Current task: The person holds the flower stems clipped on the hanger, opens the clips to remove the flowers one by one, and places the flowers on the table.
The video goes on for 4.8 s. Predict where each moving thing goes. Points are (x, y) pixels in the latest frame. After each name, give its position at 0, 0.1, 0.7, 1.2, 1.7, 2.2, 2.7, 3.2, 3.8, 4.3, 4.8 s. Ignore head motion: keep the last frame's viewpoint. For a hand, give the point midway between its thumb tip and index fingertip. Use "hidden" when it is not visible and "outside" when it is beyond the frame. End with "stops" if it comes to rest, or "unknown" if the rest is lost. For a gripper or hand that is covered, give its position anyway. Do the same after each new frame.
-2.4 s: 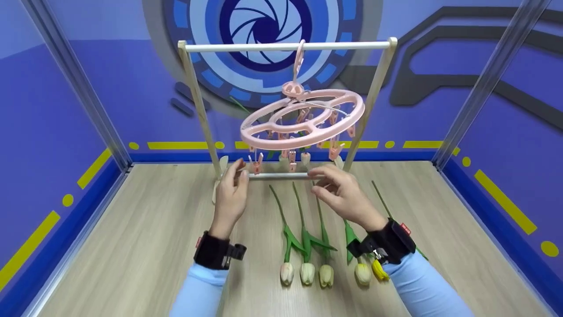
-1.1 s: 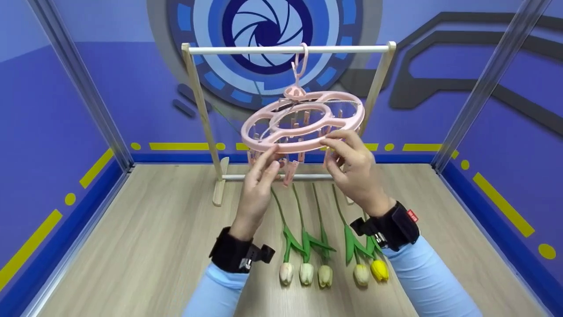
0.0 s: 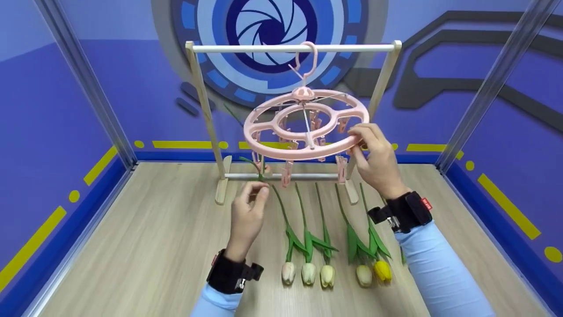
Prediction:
white tulip: (260, 173) (262, 175) (268, 179) (267, 180) (268, 180) (269, 184) stops
left hand: (273, 190) (266, 189) (277, 175) (274, 182) (278, 189) (278, 191) (279, 193) (279, 203) (277, 208) stops
right hand: (353, 141) (355, 142) (363, 141) (361, 142) (330, 178) (295, 182) (284, 179) (288, 179) (288, 179) stops

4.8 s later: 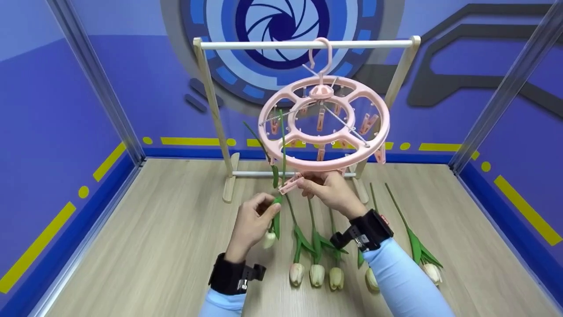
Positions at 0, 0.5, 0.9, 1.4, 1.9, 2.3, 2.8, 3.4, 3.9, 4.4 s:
white tulip: (282, 185) (283, 186) (283, 185) (282, 185) (281, 185) (280, 185) (278, 186) (273, 184) (266, 178) (259, 181)
left hand: (284, 208) (284, 208) (284, 207) (284, 207) (284, 207) (284, 207) (282, 207) (278, 206) (273, 202) (268, 201)

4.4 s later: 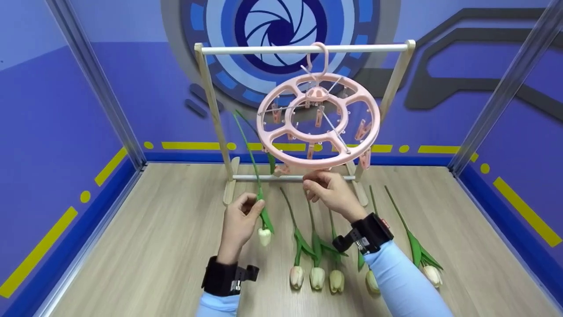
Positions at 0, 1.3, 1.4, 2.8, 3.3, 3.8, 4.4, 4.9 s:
white tulip: (259, 183) (266, 221) (266, 223) (273, 238) stops
left hand: (268, 204) (271, 229) (271, 230) (275, 243) (277, 245) (273, 242) (268, 227) (271, 216)
right hand: (307, 185) (314, 203) (316, 205) (317, 219) (317, 219) (317, 219) (312, 200) (304, 183)

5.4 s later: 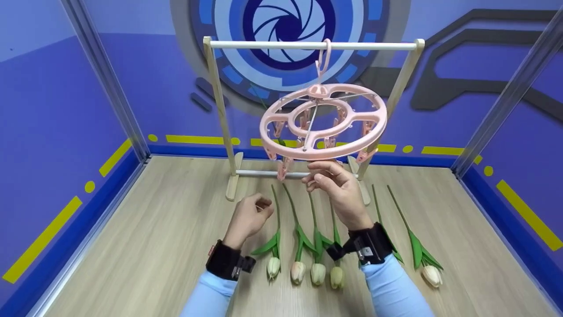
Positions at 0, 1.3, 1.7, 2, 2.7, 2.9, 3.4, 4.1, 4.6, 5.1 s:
pale pink tulip: (279, 137) (278, 158) (282, 157) (281, 159) (288, 166) (288, 167) (289, 172) (291, 176) (292, 179) (297, 181)
left hand: (276, 209) (281, 163) (285, 161) (286, 165) (293, 174) (294, 177) (296, 182) (298, 185) (300, 191) (300, 197)
right hand: (315, 174) (380, 162) (384, 161) (382, 162) (332, 180) (322, 181) (305, 179) (301, 167) (302, 169) (304, 171)

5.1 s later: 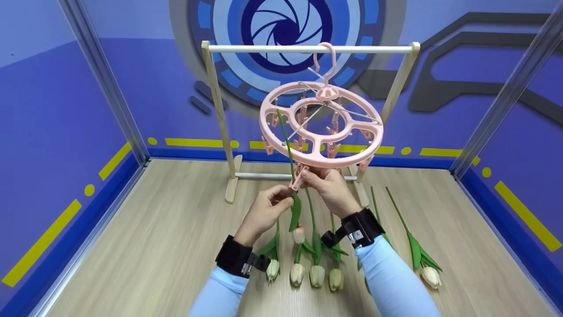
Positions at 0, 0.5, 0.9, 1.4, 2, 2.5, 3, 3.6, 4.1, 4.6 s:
left hand: (298, 199) (299, 201) (296, 204) (291, 204) (287, 204) stops

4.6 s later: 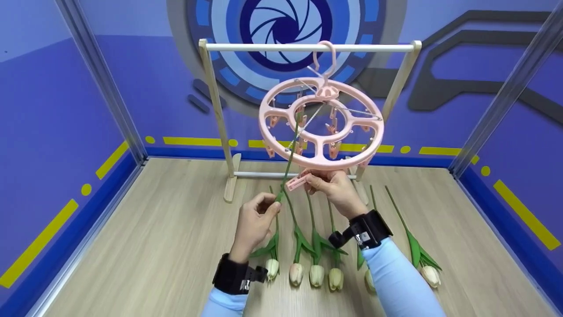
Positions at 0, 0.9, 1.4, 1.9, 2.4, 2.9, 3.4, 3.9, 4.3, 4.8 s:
pale pink tulip: (283, 183) (271, 188) (262, 191) (249, 194) (242, 200) (238, 208) (238, 214) (240, 220) (243, 225) (244, 231)
left hand: (284, 204) (273, 208) (263, 209) (253, 210) (247, 212) (243, 216) (242, 222) (244, 228) (246, 231) (245, 234)
right hand: (307, 179) (309, 174) (312, 175) (319, 183) (326, 193) (331, 206) (331, 218) (326, 222) (323, 224) (321, 225)

